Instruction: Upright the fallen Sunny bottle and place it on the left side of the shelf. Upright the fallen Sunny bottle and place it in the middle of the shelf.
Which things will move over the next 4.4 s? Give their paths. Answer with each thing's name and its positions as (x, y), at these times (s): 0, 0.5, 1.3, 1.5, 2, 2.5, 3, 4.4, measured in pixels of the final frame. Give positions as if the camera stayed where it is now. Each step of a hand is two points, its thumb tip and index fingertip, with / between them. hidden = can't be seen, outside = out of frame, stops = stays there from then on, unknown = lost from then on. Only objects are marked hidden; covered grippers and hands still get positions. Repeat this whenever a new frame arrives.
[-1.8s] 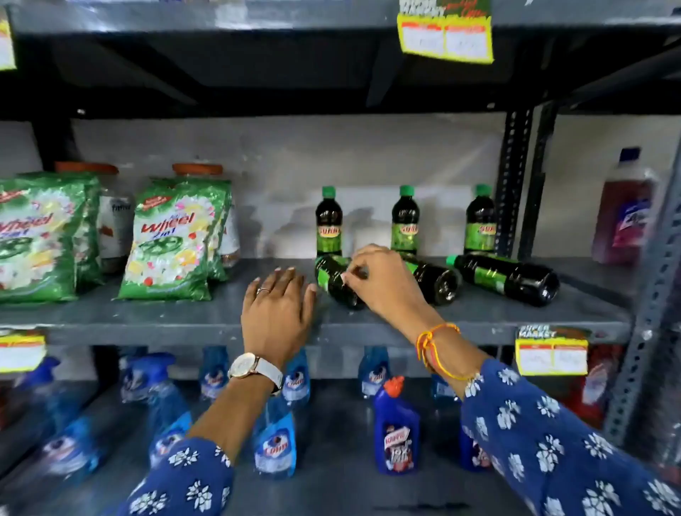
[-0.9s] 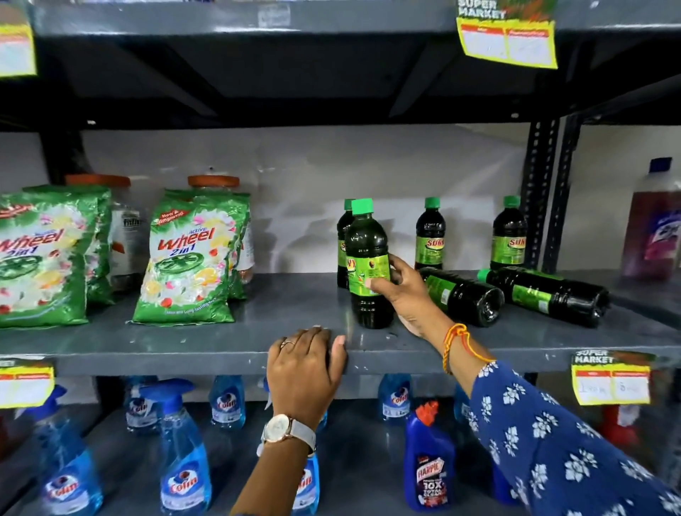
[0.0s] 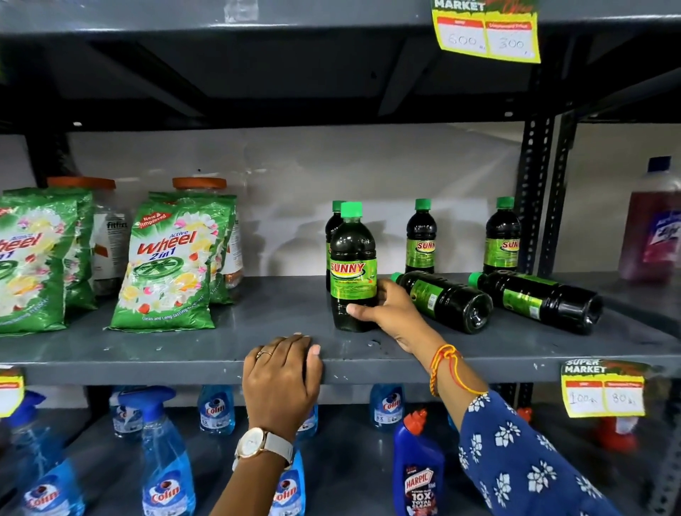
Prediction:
dark Sunny bottle with green cap: (444, 301) (444, 301) (444, 301) (444, 301) (434, 293) (463, 268) (453, 267) (470, 275)
left hand: (311, 345)/(306, 347) (310, 345)/(306, 348) (307, 340)/(304, 342) (359, 353)/(344, 337) (437, 351)/(420, 350) (438, 347)/(423, 348) stops
right hand: (344, 310)/(356, 290) (341, 315)/(356, 294) (343, 336)/(356, 306) (402, 283)/(424, 265) (423, 307)/(441, 282) (449, 282)/(449, 270) (445, 300)/(463, 276) (456, 322)/(467, 298)

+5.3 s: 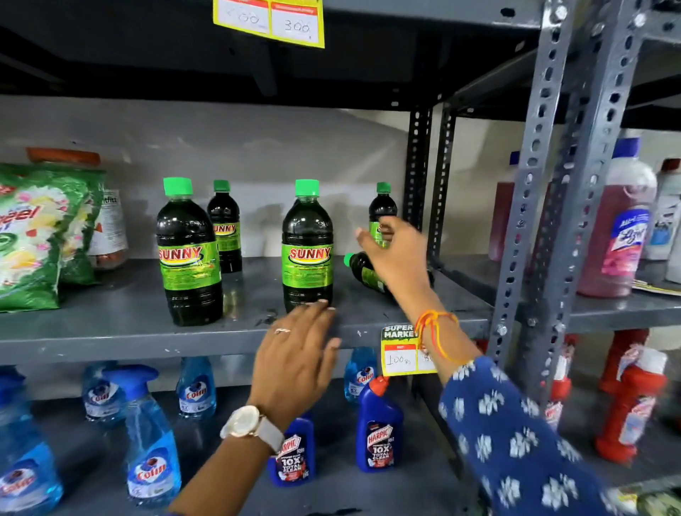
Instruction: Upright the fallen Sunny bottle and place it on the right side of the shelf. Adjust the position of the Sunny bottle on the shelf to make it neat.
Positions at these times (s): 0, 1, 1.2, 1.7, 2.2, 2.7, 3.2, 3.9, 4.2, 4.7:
dark Sunny bottle with green cap: (381, 275) (407, 245) (406, 245) (398, 245) (394, 244) (397, 245) (406, 250) stops
left hand: (334, 335)/(327, 312) (373, 325)/(367, 319) (374, 325)/(368, 318) (374, 318)/(367, 315) (375, 317)/(368, 314) (372, 324)/(367, 318) (370, 321)/(363, 319) (289, 288)/(276, 266) (211, 283)/(136, 265) (225, 298)/(172, 289)
right hand: (353, 230)/(374, 228) (388, 260)/(398, 247) (386, 274)/(411, 252) (392, 273)/(399, 260) (388, 278)/(399, 257) (391, 280)/(400, 263) (402, 289)/(408, 270) (364, 269)/(394, 231) (274, 306)/(331, 262) (280, 308)/(329, 284)

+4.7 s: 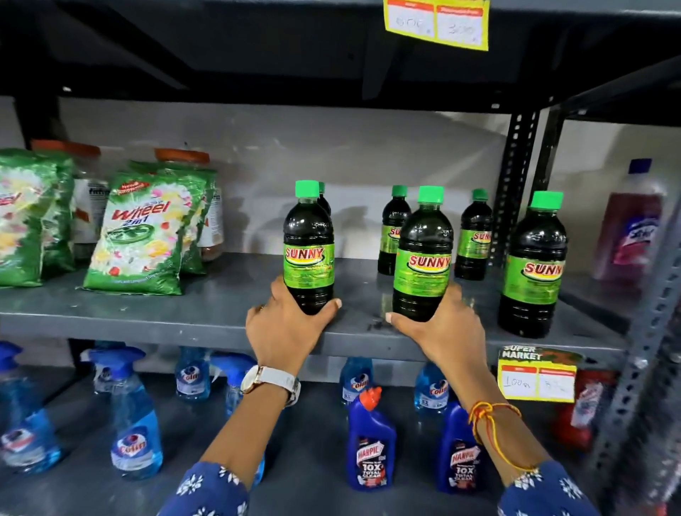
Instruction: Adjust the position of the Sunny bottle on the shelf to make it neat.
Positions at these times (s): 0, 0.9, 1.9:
left hand: (336, 300)/(286, 286) (417, 300)/(355, 255) (447, 304)/(387, 281)
right hand: (389, 314)/(437, 293) (529, 272)/(583, 245) (520, 325)/(527, 294)

